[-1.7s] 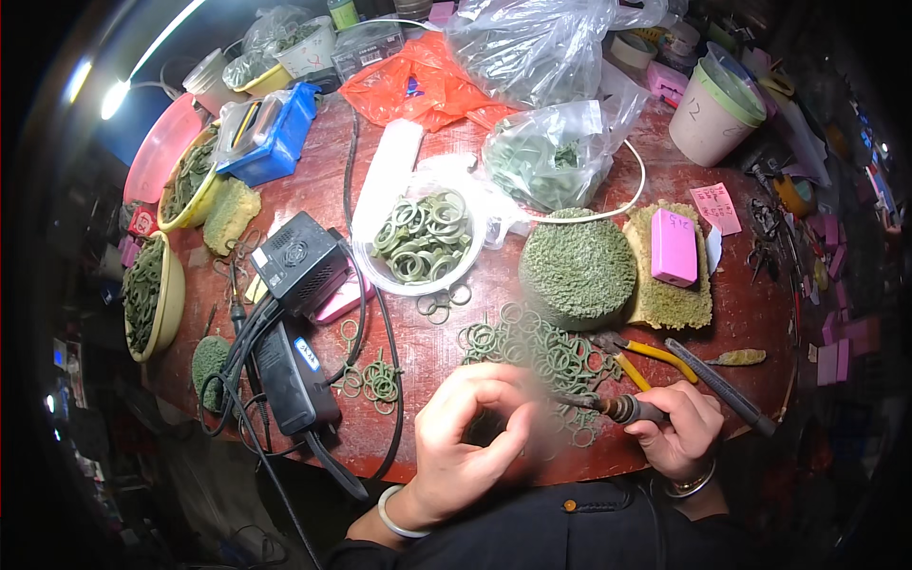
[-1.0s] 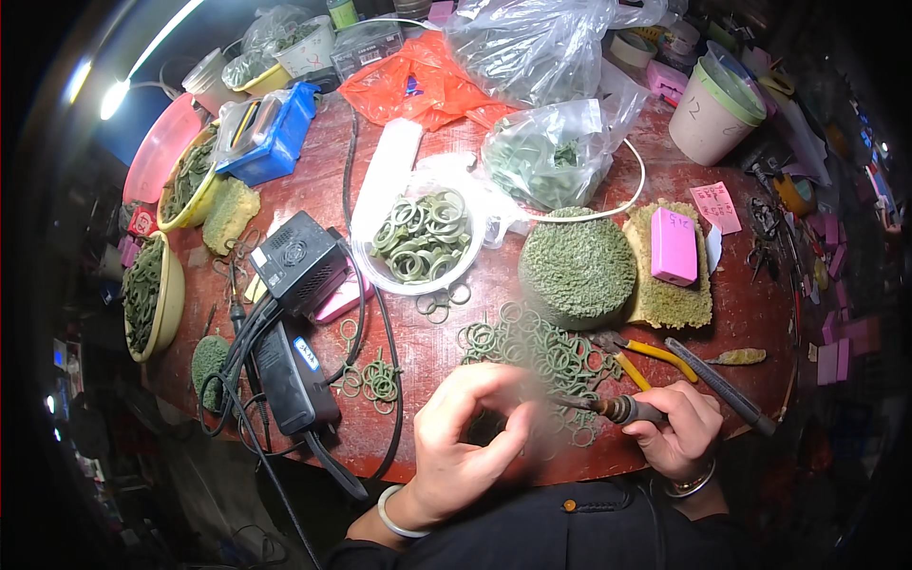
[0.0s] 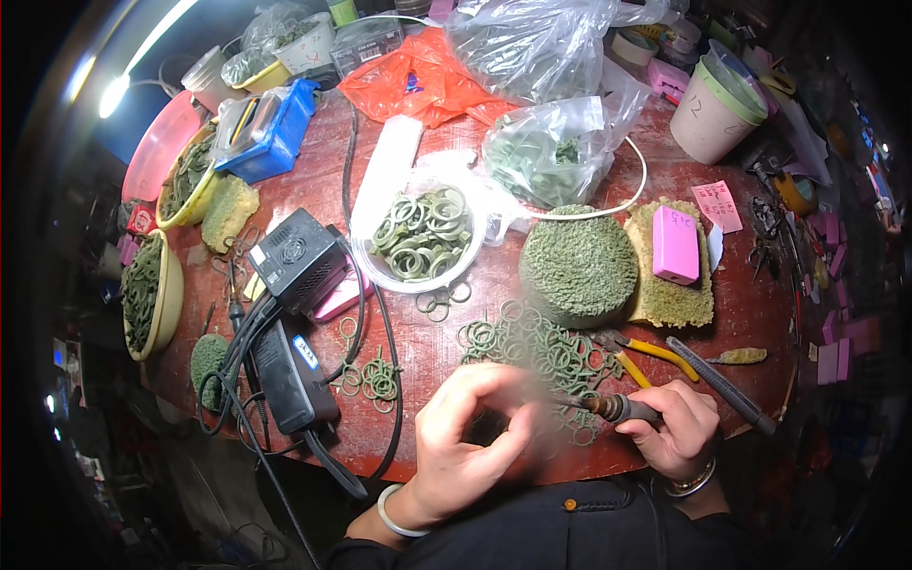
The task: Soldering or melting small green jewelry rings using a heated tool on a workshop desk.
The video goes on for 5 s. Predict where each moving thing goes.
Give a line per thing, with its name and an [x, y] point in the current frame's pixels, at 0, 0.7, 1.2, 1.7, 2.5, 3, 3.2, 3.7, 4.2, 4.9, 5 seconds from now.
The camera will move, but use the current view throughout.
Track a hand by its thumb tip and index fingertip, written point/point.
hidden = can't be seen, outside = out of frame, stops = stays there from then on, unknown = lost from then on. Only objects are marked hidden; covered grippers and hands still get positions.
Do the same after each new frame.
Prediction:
soldering iron: [616, 408] [618, 406] [656, 352] [655, 350] [633, 384] [617, 407] [617, 407] [627, 406] [654, 350] stops
right hand: [609, 428]/[634, 401] [611, 426]/[636, 400] [654, 369]/[674, 364] [655, 366]/[674, 361] unknown

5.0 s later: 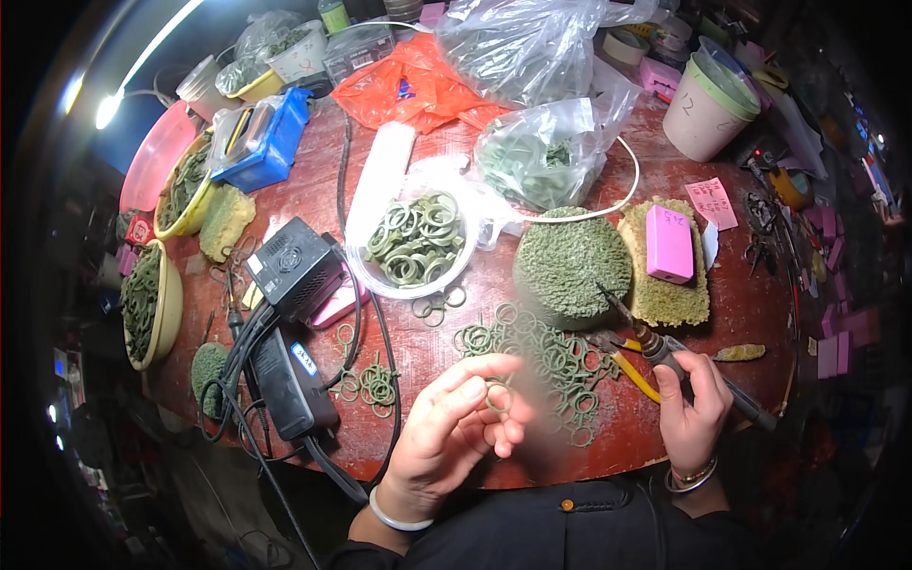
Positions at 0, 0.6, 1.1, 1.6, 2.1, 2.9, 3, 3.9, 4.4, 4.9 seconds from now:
soldering iron: [656, 348] [617, 410] [609, 410] [609, 410] [653, 346] [612, 408] [612, 408] [638, 386] [675, 366] [622, 408]
small green ring: [500, 399] [506, 404] [510, 409] [509, 409] [507, 406] [511, 408] [511, 407] [508, 420] hidden hidden
left hand: [472, 380]/[509, 363] [477, 387]/[517, 375] [482, 390]/[523, 381] [483, 390]/[524, 380] [479, 388]/[519, 379] [484, 390]/[521, 381] [483, 391]/[522, 380] [492, 398]/[521, 375] [518, 418]/[515, 379] [513, 413]/[510, 384]
right hand: [655, 366]/[672, 359] [610, 430]/[633, 396] [604, 429]/[628, 400] [604, 429]/[628, 400] [653, 366]/[672, 357] [606, 430]/[630, 399] [605, 430]/[630, 400] [623, 409]/[648, 384] [661, 380]/[679, 367] [611, 430]/[640, 399]

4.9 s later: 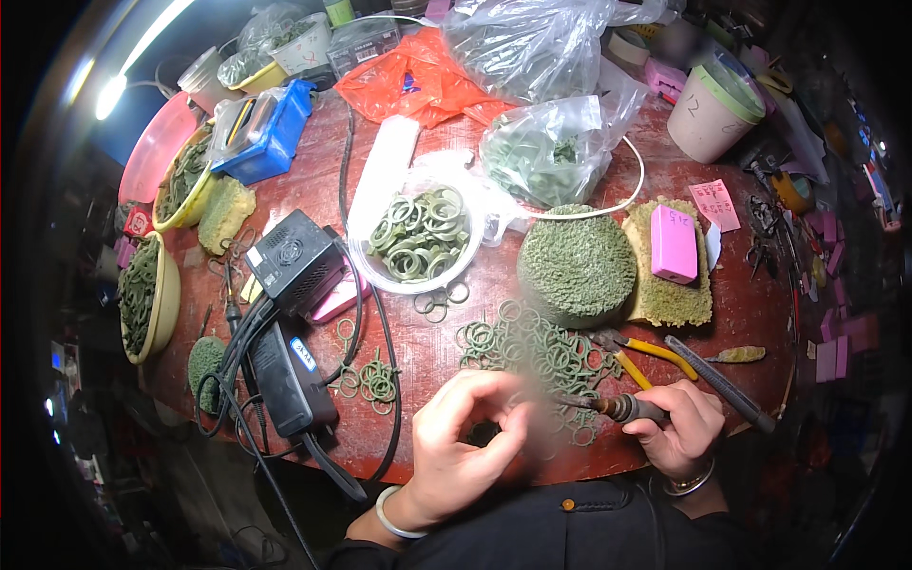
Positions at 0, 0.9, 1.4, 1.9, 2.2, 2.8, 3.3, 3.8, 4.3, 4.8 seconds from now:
soldering iron: [624, 408] [637, 397] [618, 403] [617, 402] [628, 404] [632, 395] [647, 356] [656, 348] stops
small green ring: hidden hidden hidden hidden hidden hidden hidden [421, 389] [397, 392] [397, 392]
left hand: [515, 411]/[512, 381] [494, 393]/[498, 384] [497, 395]/[499, 392] [498, 394]/[500, 392] [492, 396]/[495, 391] [370, 393]/[363, 388] [459, 423]/[459, 402] [415, 408]/[406, 402] [494, 412]/[503, 391] [498, 402]/[495, 390]
right hand: [613, 429]/[642, 398] [631, 410]/[656, 383] [613, 423]/[637, 397] [610, 422]/[636, 397] [619, 422]/[644, 394] [624, 416]/[648, 387] [646, 374]/[664, 367] [656, 366]/[673, 361] [660, 365]/[675, 360] unknown

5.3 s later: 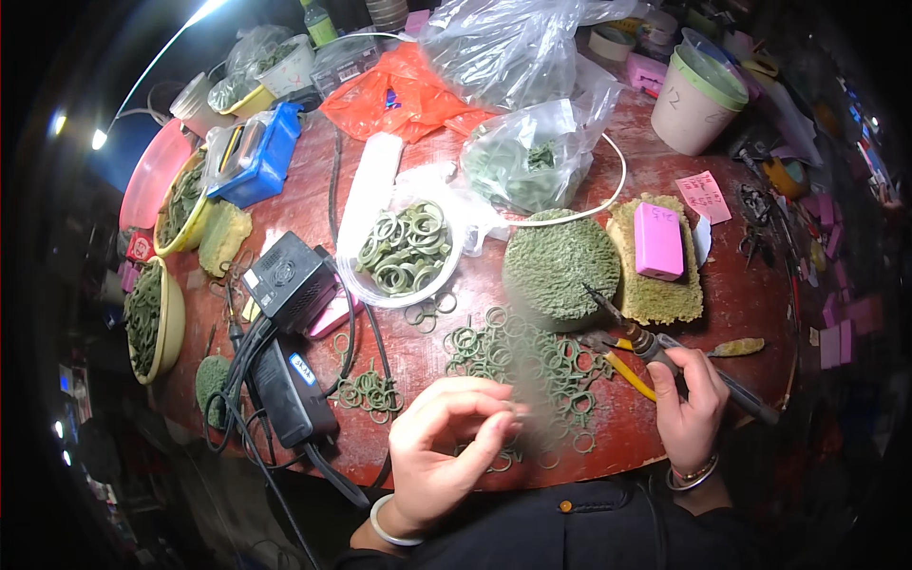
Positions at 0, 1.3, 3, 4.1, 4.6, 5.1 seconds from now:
soldering iron: [647, 346] [648, 380] [625, 408] hidden [620, 409] [619, 408]
left hand: [499, 419]/[499, 406] [527, 425]/[517, 411] stops
right hand: [649, 364]/[666, 357] [641, 397]/[663, 375] [615, 428]/[641, 396] unknown

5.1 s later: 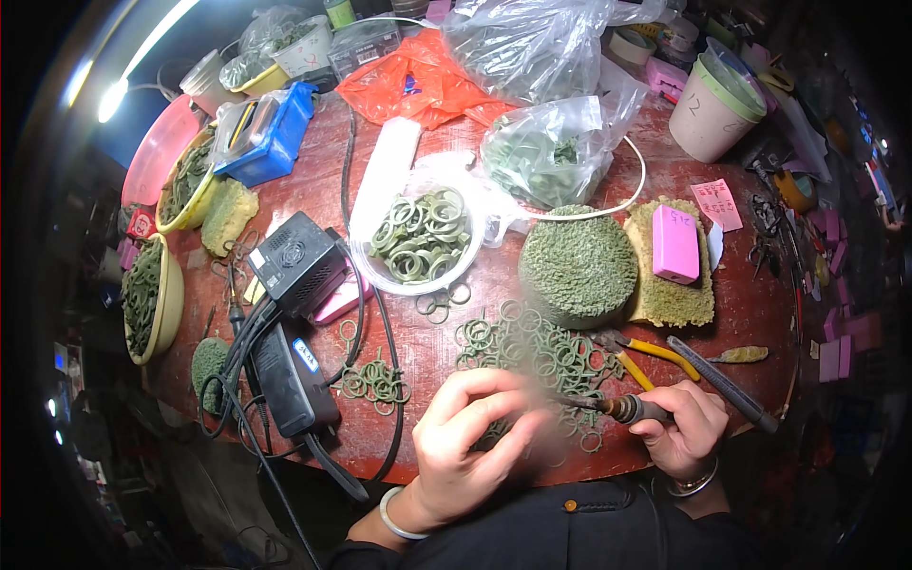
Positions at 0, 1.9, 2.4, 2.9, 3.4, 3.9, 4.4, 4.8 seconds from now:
soldering iron: [627, 408] [653, 380] [663, 347] stops
right hand: [618, 429]/[645, 399] [643, 397]/[667, 380] [662, 365]/[680, 360] stops

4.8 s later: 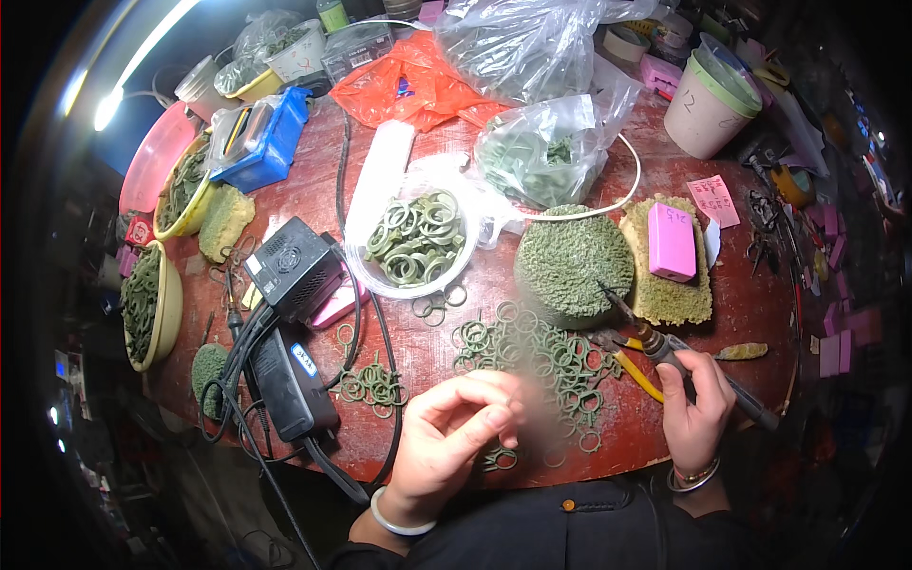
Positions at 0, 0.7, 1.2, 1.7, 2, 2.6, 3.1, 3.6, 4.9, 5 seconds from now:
soldering iron: [657, 346] [623, 407] [614, 409] [614, 408] [615, 408] [658, 351] [662, 359] [622, 408] stops
left hand: [501, 413]/[511, 408] [486, 395]/[500, 401] [490, 397]/[505, 405] [491, 399]/[503, 407] [492, 398]/[505, 408] [502, 410]/[509, 412] [518, 422]/[523, 411] [521, 422]/[527, 405] [512, 416]/[526, 412] [513, 416]/[528, 411]
right hand: [658, 366]/[675, 359] [618, 427]/[640, 394] [611, 428]/[633, 399] [609, 427]/[633, 398] [610, 426]/[634, 399] [655, 373]/[672, 364] [659, 373]/[677, 365] [614, 429]/[640, 397] stops

